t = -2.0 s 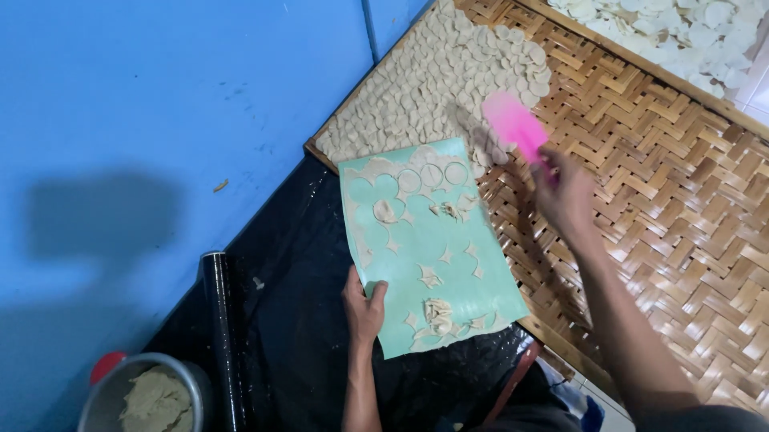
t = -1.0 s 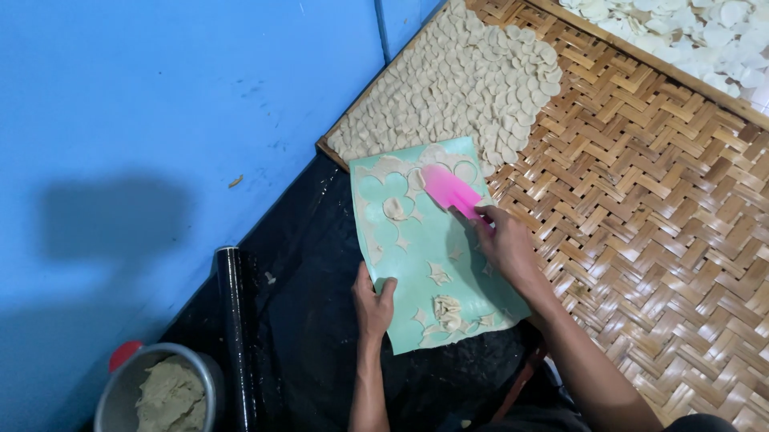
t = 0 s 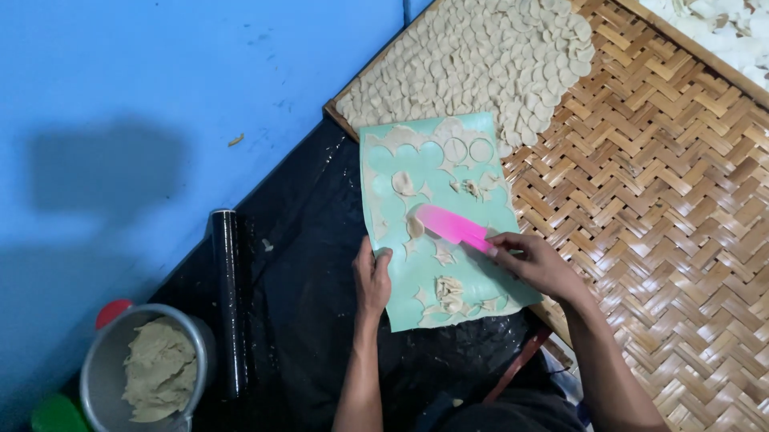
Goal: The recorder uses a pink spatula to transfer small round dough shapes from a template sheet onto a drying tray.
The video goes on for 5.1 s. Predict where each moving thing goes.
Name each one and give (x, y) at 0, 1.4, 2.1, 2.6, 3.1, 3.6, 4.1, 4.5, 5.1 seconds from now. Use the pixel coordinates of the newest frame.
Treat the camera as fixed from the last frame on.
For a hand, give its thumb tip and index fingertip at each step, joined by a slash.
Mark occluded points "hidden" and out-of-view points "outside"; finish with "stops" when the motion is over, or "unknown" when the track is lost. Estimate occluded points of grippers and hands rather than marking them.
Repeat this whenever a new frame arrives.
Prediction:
pink spatula: (457, 228) (443, 237) (451, 228) (459, 243) (469, 228) (446, 238) (463, 216) (442, 223) (449, 226)
round dough piece: (416, 221) (408, 226) (413, 210) (418, 223) (420, 223) (413, 220) (400, 212) (400, 212) (408, 210)
left hand: (387, 250)/(388, 237) (404, 254)/(388, 241) (403, 253)/(388, 239) (402, 253)/(386, 239) stops
right hand: (491, 254)/(483, 247) (480, 263)/(473, 259) (487, 259)/(485, 243) (496, 272)/(493, 258) (503, 258)/(503, 244) (479, 268)/(476, 262) (489, 254)/(491, 244) (471, 252)/(472, 239) (480, 257)/(478, 247)

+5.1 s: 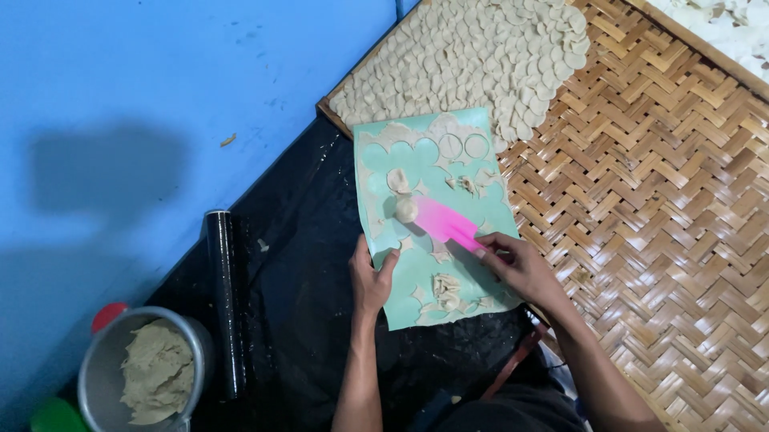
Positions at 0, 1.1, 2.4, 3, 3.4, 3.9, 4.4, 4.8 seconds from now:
pink spatula: (447, 224) (632, 48) (460, 182) (520, 163) (515, 166) (498, 165) (566, 97) (629, 32)
round dough piece: (406, 209) (603, 28) (595, 28) (595, 28) (595, 28) (595, 28) (595, 28) hidden
round dough piece: (476, 145) (476, 145) (476, 145) (476, 145) (476, 145) (468, 142) (550, 70) (610, 4)
left hand: (394, 250)/(386, 238) (391, 241)/(387, 242) (389, 240)/(387, 234) (391, 241)/(388, 235) (390, 240)/(387, 233) stops
right hand: (479, 255)/(476, 245) (640, 82)/(649, 73) (488, 222)/(490, 203) (534, 199)/(541, 186) (528, 202)/(536, 188) (518, 204)/(521, 191) (578, 139)/(576, 132) (628, 69)/(637, 64)

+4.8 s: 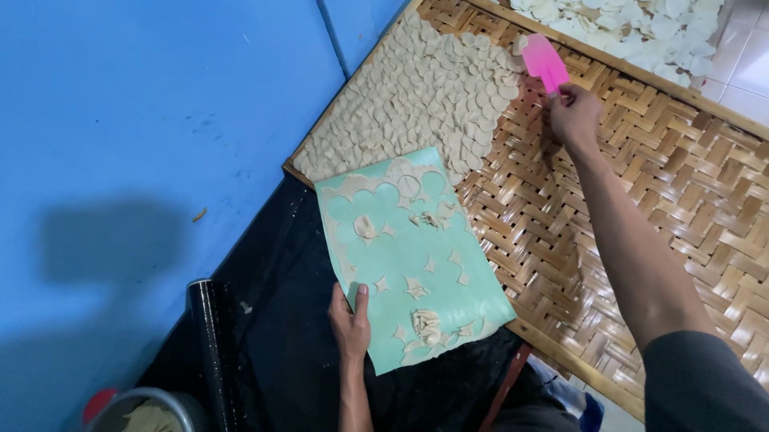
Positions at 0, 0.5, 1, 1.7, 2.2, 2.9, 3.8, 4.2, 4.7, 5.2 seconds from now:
pink spatula: (546, 64) (549, 54) (455, 197) (450, 201) (441, 198) (456, 179) (487, 35) (488, 22) (487, 142) (457, 237)
mint green plastic sheet: (410, 259) (410, 258) (415, 258) (414, 260) (414, 261) (416, 261) (417, 262) (418, 261) (419, 262) (375, 298)
round dough piece: (408, 186) (408, 186) (408, 186) (408, 186) (408, 186) (427, 158) (459, 26) (462, 21) hidden hidden
left hand: (362, 286)/(359, 286) (362, 286)/(360, 286) (366, 286)/(364, 283) (366, 286)/(364, 285) (365, 287)/(364, 284) (366, 286)/(364, 283) (367, 287)/(363, 285) (367, 286)/(364, 282) (351, 287)/(363, 294) (309, 350)/(329, 347)
right hand: (553, 94)/(561, 88) (569, 87)/(569, 67) (481, 230)/(484, 214) (472, 232)/(475, 217) (464, 228)/(466, 214) (482, 218)/(477, 210) (502, 59)/(507, 56) (506, 62)/(510, 32) (510, 180)/(512, 164) (493, 273)/(492, 255)

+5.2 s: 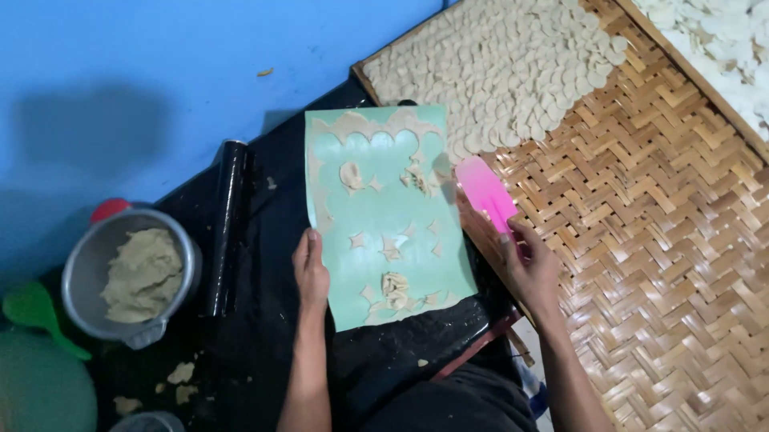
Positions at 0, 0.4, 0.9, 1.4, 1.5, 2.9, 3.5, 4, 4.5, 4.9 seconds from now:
pink spatula: (487, 194) (425, 223) (409, 229) (405, 247) (401, 272) (380, 215) (364, 201) (336, 187) (314, 175) (301, 247)
mint green plastic sheet: (388, 216) (333, 284) (307, 295) (313, 303) (306, 306) (336, 295) (341, 281) (333, 275) (327, 278) (327, 276)
left hand: (312, 233)/(329, 240) (272, 315)/(271, 301) (307, 371)/(248, 341) (330, 406)/(262, 373) (340, 414)/(257, 373) (338, 411)/(283, 367) (325, 394)/(291, 340) (312, 383)/(276, 337) stops
right hand: (505, 239)/(510, 225) (450, 258)/(452, 241) (440, 261)/(437, 242) (441, 276)/(435, 259) (442, 295)/(435, 277) (408, 239)/(408, 226) (401, 228)/(394, 211) (377, 209)/(367, 191) (357, 194)/(345, 175) (347, 236)/(326, 230)

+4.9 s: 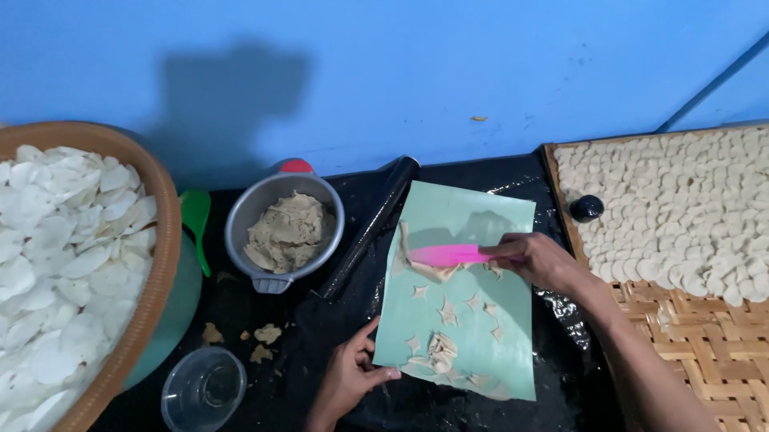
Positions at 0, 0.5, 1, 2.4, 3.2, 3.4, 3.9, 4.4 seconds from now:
pink spatula: (448, 254) (439, 249) (528, 256) (506, 344) (478, 328) (496, 304) (474, 338) (481, 306)
mint green plastic sheet: (458, 290) (470, 285) (472, 280) (478, 260) stops
clump of dough scraps: (442, 352) (442, 352) (442, 352) (470, 328) (446, 322) (447, 316) (444, 315) (459, 270)
left hand: (397, 373)/(379, 318) (406, 370)/(388, 318) (409, 367)/(387, 320) (429, 354)/(405, 324) (427, 355)/(403, 324) (429, 355)/(404, 325) (428, 356)/(405, 325) (431, 358)/(410, 327)
right hand: (495, 265)/(478, 251) (478, 264)/(465, 248) (558, 295)/(556, 276) (541, 404)/(540, 375) (511, 388)/(505, 353) (535, 360)/(532, 330) (510, 367)/(507, 352) (529, 324)/(513, 351)

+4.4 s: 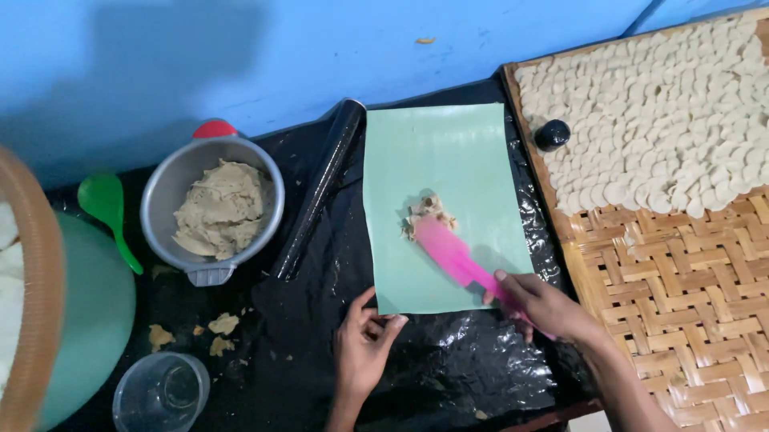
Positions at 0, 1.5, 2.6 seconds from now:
pink spatula: (453, 256) (456, 244) (488, 222)
mint green plastic sheet: (445, 209) (444, 229) (444, 229)
clump of dough scraps: (428, 218) (420, 234) (428, 229)
left hand: (402, 318)/(378, 287) (394, 328)/(380, 308) (390, 335)/(376, 313)
right hand: (504, 269)/(489, 297) (508, 280)/(506, 285) (527, 277)/(516, 287)

